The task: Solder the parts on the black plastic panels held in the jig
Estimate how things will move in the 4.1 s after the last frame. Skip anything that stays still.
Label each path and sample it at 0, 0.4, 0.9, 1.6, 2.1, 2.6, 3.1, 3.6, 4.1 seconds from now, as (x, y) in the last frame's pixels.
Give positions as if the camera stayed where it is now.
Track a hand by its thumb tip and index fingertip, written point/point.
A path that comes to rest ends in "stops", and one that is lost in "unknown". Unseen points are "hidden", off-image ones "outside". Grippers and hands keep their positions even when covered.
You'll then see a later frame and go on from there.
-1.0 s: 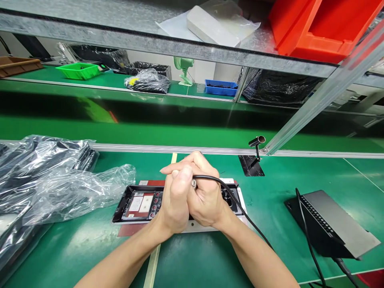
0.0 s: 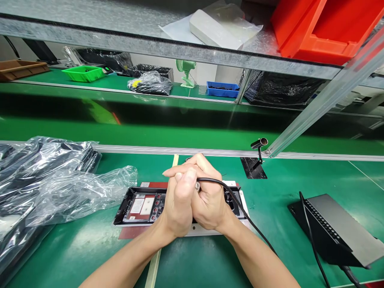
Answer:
left hand: (191, 172)/(203, 187) (192, 171)/(204, 187) (193, 169)/(201, 190) (192, 171)/(202, 188) (193, 171)/(205, 187) (193, 171)/(206, 183) (192, 169)/(199, 187) (191, 169)/(201, 182) (185, 168)/(196, 182)

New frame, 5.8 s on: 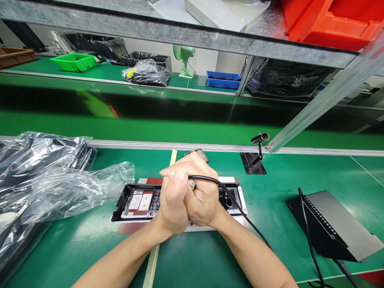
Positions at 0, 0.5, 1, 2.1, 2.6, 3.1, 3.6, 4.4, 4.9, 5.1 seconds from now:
left hand: (175, 170)/(193, 184) (176, 171)/(193, 185) (183, 172)/(196, 186) (176, 170)/(193, 182) (177, 169)/(194, 185) (176, 169)/(193, 185) (175, 170)/(192, 186) (176, 170)/(191, 188) (181, 170)/(189, 187) (181, 170)/(189, 188)
right hand: (174, 177)/(161, 181) (169, 180)/(161, 178) (169, 180)/(160, 175) (170, 180)/(161, 176) (171, 180)/(161, 174) (172, 179)/(162, 177) (171, 180)/(162, 178) (171, 179)/(162, 176) (172, 179)/(166, 174) (172, 179)/(166, 174)

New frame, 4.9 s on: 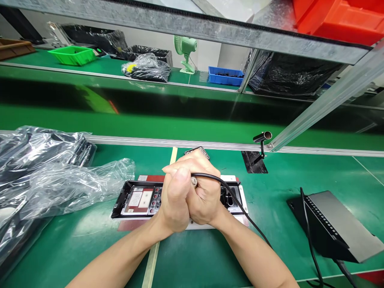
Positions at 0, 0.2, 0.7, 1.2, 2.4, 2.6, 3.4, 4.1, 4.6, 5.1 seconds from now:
left hand: (183, 168)/(190, 186) (182, 168)/(190, 187) (184, 169)/(191, 187) (180, 168)/(192, 186) (178, 168)/(190, 183) (179, 168)/(192, 181) (184, 169)/(194, 185) (183, 169)/(197, 185) (186, 168)/(198, 185) (198, 168)/(207, 189)
right hand: (173, 178)/(167, 172) (173, 178)/(167, 173) (173, 178)/(166, 175) (173, 178)/(166, 173) (172, 177)/(165, 180) (171, 178)/(163, 181) (176, 176)/(163, 176) (176, 175)/(164, 173) (175, 177)/(162, 174) (181, 176)/(165, 176)

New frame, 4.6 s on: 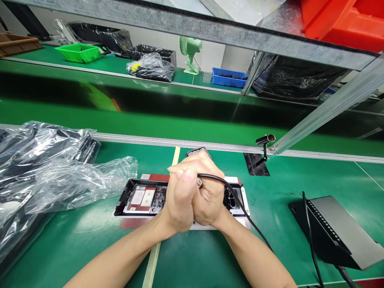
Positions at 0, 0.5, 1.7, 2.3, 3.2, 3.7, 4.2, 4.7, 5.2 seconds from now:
yellow-handled soldering iron with black cord: (199, 184) (206, 187) (189, 196) (187, 199) (182, 199) (179, 200) stops
left hand: (193, 168)/(203, 185) (205, 168)/(212, 190) (175, 186)/(171, 197) (178, 192)/(172, 196) stops
right hand: (181, 177)/(168, 174) (188, 176)/(172, 175) (202, 168)/(197, 191) (202, 170)/(196, 192) (194, 170)/(193, 193) (188, 169)/(190, 193) (187, 170)/(187, 194) stops

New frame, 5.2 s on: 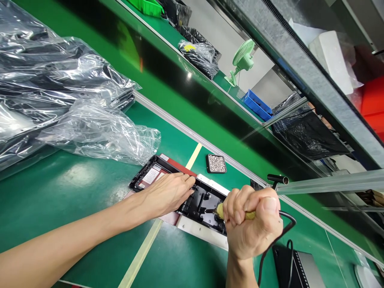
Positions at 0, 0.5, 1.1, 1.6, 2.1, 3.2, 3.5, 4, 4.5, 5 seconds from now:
yellow-handled soldering iron with black cord: (237, 213) (237, 212) (237, 214) (239, 215) (242, 216) (256, 217) (252, 215) (260, 210) (254, 201) (251, 195)
left hand: (191, 189)/(186, 192) (191, 189)/(185, 192) (191, 188)/(185, 192) (191, 189)/(186, 192) (191, 189)/(184, 192) (190, 190)/(183, 194) (190, 191)/(183, 196) stops
right hand: (266, 192)/(249, 214) (268, 192)/(249, 213) (268, 192)/(251, 215) (269, 194)/(252, 217) (265, 204)/(256, 226) (288, 200)/(275, 226) (283, 198)/(270, 224) (298, 199)/(282, 223) (288, 186)/(272, 207) (276, 175)/(260, 195)

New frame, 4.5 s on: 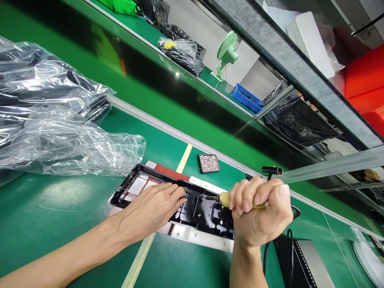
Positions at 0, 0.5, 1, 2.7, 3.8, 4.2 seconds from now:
yellow-handled soldering iron with black cord: (243, 202) (238, 196) (243, 190) (248, 184) (245, 187) (243, 186)
left hand: (183, 198)/(176, 204) (183, 198)/(177, 203) (182, 198)/(178, 200) (248, 160)/(243, 181) (244, 163)/(238, 184) (244, 162)/(241, 179)
right hand: (276, 181)/(261, 205) (263, 171)/(249, 195) (254, 165)/(240, 187) (245, 166)/(234, 146) (240, 171)/(225, 164) (235, 170)/(225, 160)

